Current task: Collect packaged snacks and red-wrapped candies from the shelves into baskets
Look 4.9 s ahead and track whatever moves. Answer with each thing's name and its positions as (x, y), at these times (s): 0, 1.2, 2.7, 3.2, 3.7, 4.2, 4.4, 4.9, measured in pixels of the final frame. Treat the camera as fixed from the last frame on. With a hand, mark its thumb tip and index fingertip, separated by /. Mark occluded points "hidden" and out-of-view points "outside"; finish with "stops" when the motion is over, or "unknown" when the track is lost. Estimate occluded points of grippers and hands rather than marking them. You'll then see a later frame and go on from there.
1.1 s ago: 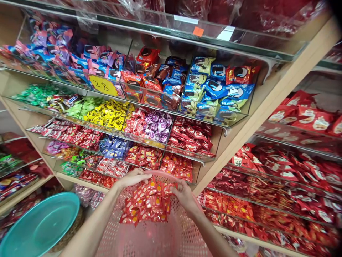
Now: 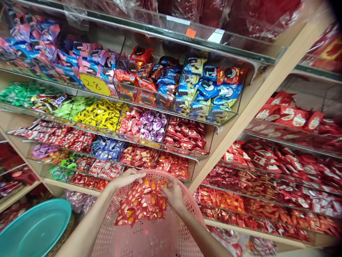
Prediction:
pink perforated plastic basket: (147, 223) (152, 219) (150, 228) (150, 230) (150, 231) (150, 233) (150, 234) (148, 235)
small red candy packet: hidden hidden (161, 175) (152, 183) (152, 185) (151, 186) (152, 186) (150, 188)
left hand: (145, 175)/(142, 185) (148, 177)/(144, 187) (148, 175)/(146, 184) (148, 180)/(144, 186) (149, 180)/(143, 186) (149, 179)/(142, 186) (148, 179)/(140, 185) (149, 182)/(144, 188)
right hand: (161, 186)/(167, 180) (181, 169)/(178, 165) (165, 171)/(165, 176) (156, 181)/(153, 184) (158, 181)/(155, 184) (158, 183)/(156, 185) (158, 183)/(156, 185) (154, 185)/(152, 189)

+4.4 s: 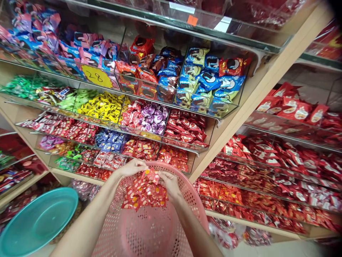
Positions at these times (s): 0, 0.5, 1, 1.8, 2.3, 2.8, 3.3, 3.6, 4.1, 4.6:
pink perforated plastic basket: (151, 216) (149, 217) (149, 218) (150, 209) (150, 211) (149, 208) stops
small red candy packet: (152, 175) (151, 177) (161, 181) (171, 177) hidden hidden hidden hidden hidden hidden
left hand: (149, 168)/(142, 174) (150, 170)/(145, 177) (150, 164)/(147, 175) (147, 162)/(145, 174) stops
right hand: (158, 172)/(156, 174) (155, 173)/(153, 177) (161, 172)/(162, 175) (171, 174)/(175, 174) (168, 174)/(171, 172) (166, 181)/(169, 171) (168, 181)/(167, 170) (167, 181)/(167, 172) (170, 183)/(170, 172) (177, 173)/(179, 167)

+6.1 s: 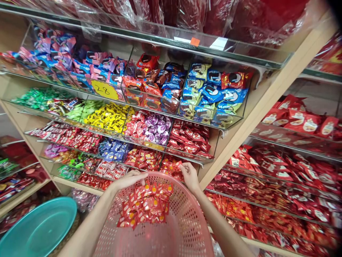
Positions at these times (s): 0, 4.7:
pink perforated plastic basket: (152, 223) (155, 238)

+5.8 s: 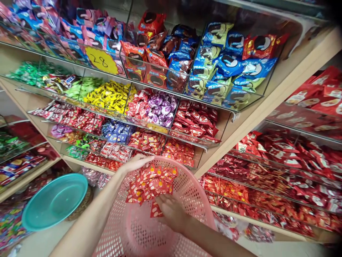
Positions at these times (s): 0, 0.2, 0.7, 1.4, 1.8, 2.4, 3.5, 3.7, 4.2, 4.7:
pink perforated plastic basket: (154, 214) (154, 213) (154, 206) (155, 202) (154, 202) (152, 201) (151, 200) stops
small red candy packet: (157, 210) (153, 194) hidden hidden hidden hidden hidden hidden hidden hidden
left hand: (153, 158)/(147, 167) (153, 158)/(146, 167) (152, 157)/(146, 167) (150, 156)/(144, 166) (147, 157)/(142, 168) (144, 157)/(138, 167) (145, 158)/(141, 164) (146, 158)/(137, 164) (146, 157)/(137, 163) (146, 161)/(139, 165)
right hand: (158, 219)/(156, 205) (154, 202)/(153, 190) (157, 172)/(154, 163) (168, 153)/(167, 150) (176, 157)/(180, 155) (177, 152)/(182, 155) (150, 151)/(152, 153) (150, 152)/(151, 155) (154, 153)/(154, 154) (154, 156)/(154, 157)

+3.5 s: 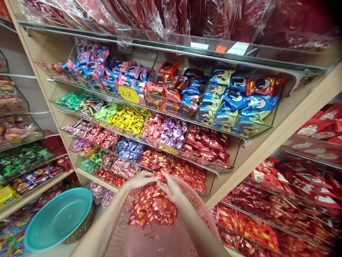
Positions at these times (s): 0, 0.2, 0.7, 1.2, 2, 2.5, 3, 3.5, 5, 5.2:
pink perforated plastic basket: (161, 227) (162, 227) (161, 226) (162, 225) (163, 225) (165, 230) (165, 236) stops
small red candy packet: (160, 176) (160, 176) (160, 177) (161, 179) (163, 180) (163, 185) (165, 188) (166, 188) hidden hidden
small red candy packet: hidden hidden hidden hidden hidden hidden hidden hidden (176, 180) (169, 185)
left hand: (157, 178)/(152, 184) (158, 178)/(149, 184) (158, 177)/(149, 182) (157, 181)/(150, 185) (158, 185)/(152, 186) (158, 180)/(150, 186) (160, 185)/(153, 190) (162, 184)/(157, 189) (162, 181)/(161, 184) (162, 178)/(163, 182)
right hand: (162, 171)/(163, 173) (162, 172)/(163, 175) (165, 173)/(165, 174) (165, 176)/(165, 178) (167, 177)/(165, 179) (166, 181)/(164, 183) (170, 182)/(168, 189) (173, 182)/(174, 192) (174, 185)/(175, 175) (166, 192)/(168, 176)

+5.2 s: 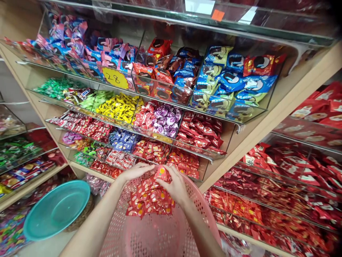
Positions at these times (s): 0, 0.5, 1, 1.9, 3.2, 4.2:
small red candy packet: (162, 173) (157, 179) (155, 179) (163, 180) (181, 178) hidden
left hand: (155, 167)/(157, 172) (155, 177)/(154, 179) (156, 171)/(152, 179) (158, 176)/(153, 178) (156, 169)/(154, 177) (154, 167)/(151, 176)
right hand: (159, 181)/(161, 166) (153, 185)/(155, 170) (154, 182)/(155, 180) (168, 172)/(164, 175) (180, 172)/(181, 175) (164, 169)/(168, 166)

